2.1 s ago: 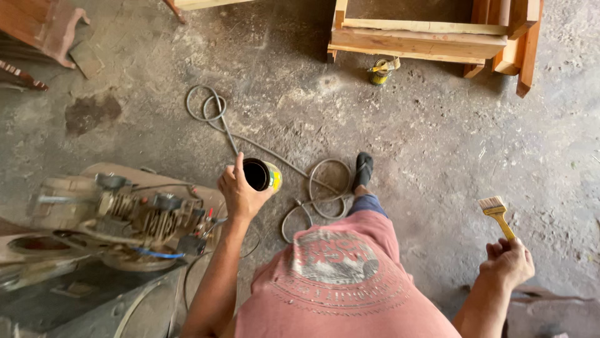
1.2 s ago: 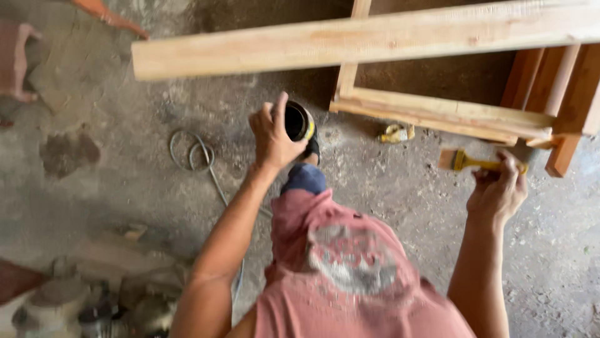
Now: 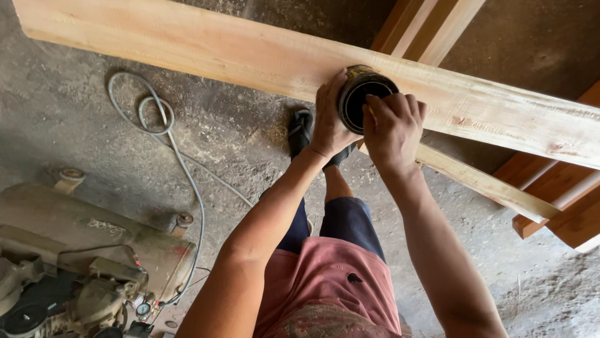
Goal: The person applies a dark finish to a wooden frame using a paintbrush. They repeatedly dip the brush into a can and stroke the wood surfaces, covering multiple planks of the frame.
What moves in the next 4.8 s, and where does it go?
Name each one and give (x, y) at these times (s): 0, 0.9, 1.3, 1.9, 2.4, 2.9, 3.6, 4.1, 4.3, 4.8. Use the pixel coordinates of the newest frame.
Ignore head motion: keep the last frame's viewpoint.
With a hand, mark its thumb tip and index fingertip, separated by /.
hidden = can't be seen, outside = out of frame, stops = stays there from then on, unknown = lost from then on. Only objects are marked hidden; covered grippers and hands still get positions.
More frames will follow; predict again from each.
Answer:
open can of dark finish with yellow label: (364, 98) (359, 121) (354, 140) (365, 134) (392, 137) (398, 124) (361, 125) (260, 146) (225, 146) (192, 149)
yellow-handled paintbrush: (371, 111) (490, 117) (480, 107) (525, 109) (566, 136) (434, 144) (515, 119) (424, 94) (498, 121) (225, 45)
left hand: (376, 121)/(342, 75) (370, 144)/(350, 93) (367, 160)/(341, 114) (379, 162)/(342, 112) (394, 157)/(386, 109) (400, 146)/(391, 99) (371, 149)/(342, 101) (282, 159)/(237, 125) (250, 160)/(193, 128) (220, 159)/(164, 138)
right hand: (366, 104)/(368, 95) (483, 122)/(493, 114) (484, 119)/(486, 115) (504, 121)/(513, 112) (588, 132)/(580, 134) (434, 154)/(443, 139) (523, 123)/(525, 116) (438, 105)/(435, 95) (512, 117)/(496, 124) (233, 57)/(232, 48)

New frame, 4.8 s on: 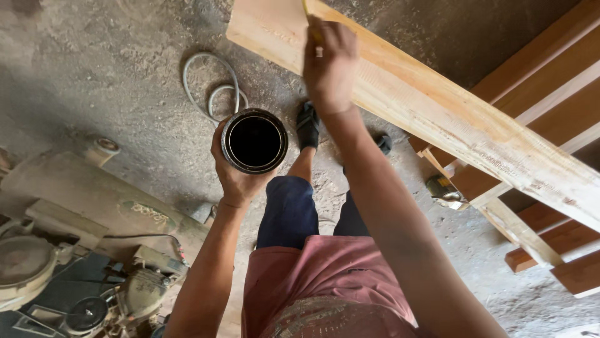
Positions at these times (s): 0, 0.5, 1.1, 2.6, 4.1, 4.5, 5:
open can of dark finish with yellow label: (254, 141) (248, 134) (259, 131) (216, 140) (155, 133) (147, 137) (143, 138)
yellow-handled paintbrush: (310, 21) (321, 1) outside (305, 94) outside (242, 13) hidden
left hand: (281, 155)/(225, 124) (278, 145)/(224, 114) (291, 138)/(231, 116) (245, 145)/(180, 139) (187, 142)/(123, 123) (177, 144)/(113, 126) (176, 145)/(109, 131)
right hand: (317, 37)/(318, 26) (335, 5)/(333, 1) outside (325, 93)/(323, 88) outside (253, 15)/(251, 11) (271, 35)/(261, 33)

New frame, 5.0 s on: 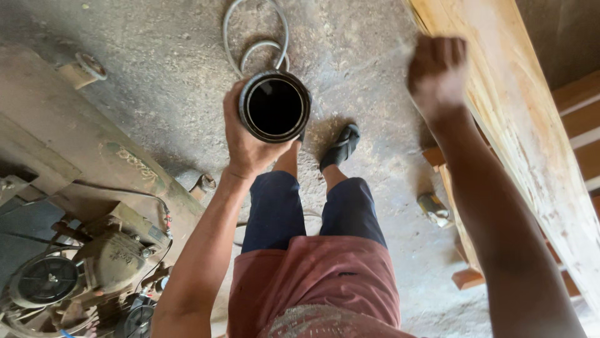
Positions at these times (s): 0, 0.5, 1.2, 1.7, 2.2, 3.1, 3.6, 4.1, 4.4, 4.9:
open can of dark finish with yellow label: (275, 107) (280, 103) (279, 105) (292, 112) (348, 141) (464, 204) (486, 215) (445, 203) (450, 203) (437, 192)
yellow-handled paintbrush: hidden hidden (423, 70) (431, 88) (465, 172) (494, 250) (517, 224) (506, 214) (508, 221) (529, 224)
left hand: (300, 127)/(248, 85) (302, 122)/(250, 83) (308, 121)/(253, 85) (315, 127)/(271, 88) (360, 158)/(340, 116) (445, 219)/(483, 183) (464, 223)/(512, 203) (433, 214)/(461, 188) (434, 213)/(469, 190) (429, 202)/(445, 179)
right hand: (429, 56)/(422, 49) outside (412, 109)/(423, 100) (417, 125)/(421, 118) (470, 183)/(470, 177) (510, 267)/(506, 257) (516, 230)/(522, 221) (515, 222)/(507, 222) (506, 228)/(497, 225) (516, 234)/(515, 235)

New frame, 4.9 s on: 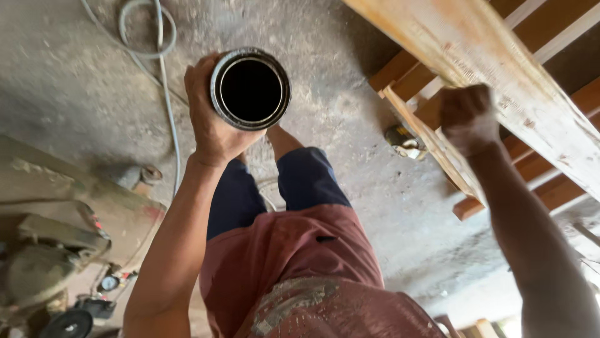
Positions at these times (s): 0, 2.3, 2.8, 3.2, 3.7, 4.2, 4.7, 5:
open can of dark finish with yellow label: (249, 89) (245, 96) (260, 94) (261, 109) (275, 123) (297, 122) (297, 118) (299, 115)
yellow-handled paintbrush: (452, 83) hidden (438, 9) (342, 123) (324, 139) (374, 103) (475, 138) (381, 92)
left hand: (274, 108)/(213, 65) (279, 105)/(203, 100) (287, 107)/(221, 86) (283, 126)/(227, 94) (287, 143)/(247, 102) (313, 143)/(272, 100) (312, 134)/(276, 98) (313, 136)/(279, 92)
right hand: (443, 103)/(443, 105) outside (443, 23)/(441, 21) (360, 123)/(357, 118) (335, 146)/(333, 140) (392, 113)/(390, 105) (481, 138)/(480, 135) (385, 107)/(387, 101)

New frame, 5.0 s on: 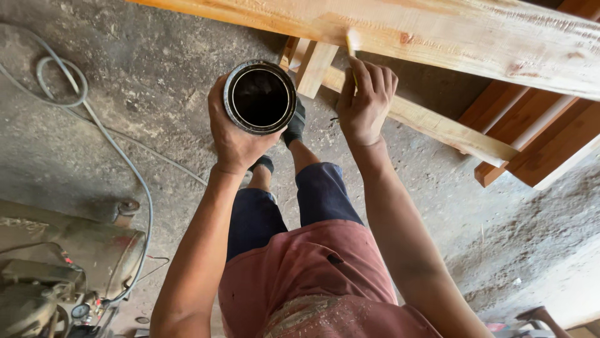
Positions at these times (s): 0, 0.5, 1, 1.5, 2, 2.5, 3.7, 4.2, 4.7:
open can of dark finish with yellow label: (260, 98) (270, 103) (261, 94) (218, 109) (202, 122) (192, 120) (182, 121) (186, 128) (276, 104)
yellow-handled paintbrush: (353, 56) (464, 18) (537, 37) (342, 30) outside outside outside outside (402, 86)
left hand: (285, 117)/(226, 77) (290, 121)/(242, 78) (287, 114)/(230, 73) (247, 117)/(178, 96) (229, 132)/(170, 115) (220, 126)/(156, 120) (212, 128)/(145, 120) (215, 133)/(152, 119) (293, 122)/(245, 83)
right hand: (364, 72)/(363, 63) (461, 22)/(448, 21) (567, 43)/(565, 25) (353, 69)/(353, 65) (348, 23)/(346, 10) outside outside outside (419, 88)/(419, 84)

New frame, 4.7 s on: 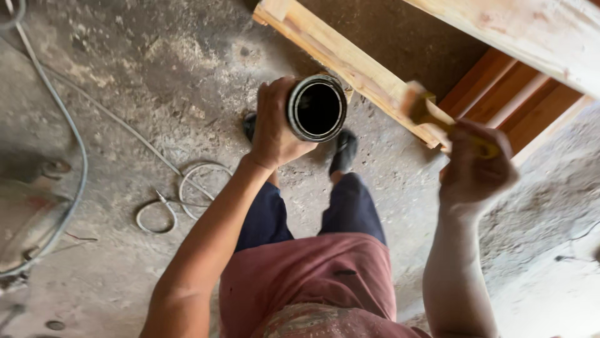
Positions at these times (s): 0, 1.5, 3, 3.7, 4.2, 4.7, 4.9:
open can of dark finish with yellow label: (315, 108) (440, 76) (401, 47) (397, 52) (394, 53) (403, 59) (410, 68)
yellow-handled paintbrush: (445, 125) outside outside outside outside outside (552, 58)
left hand: (323, 129)/(294, 80) (458, 103)/(431, 52) (422, 63)/(375, 29) (419, 65)/(365, 43) (413, 63)/(360, 45) (421, 78)/(374, 43) (419, 85)/(385, 46)
right hand: (462, 131)/(462, 128) outside outside outside outside outside (577, 52)/(577, 47)

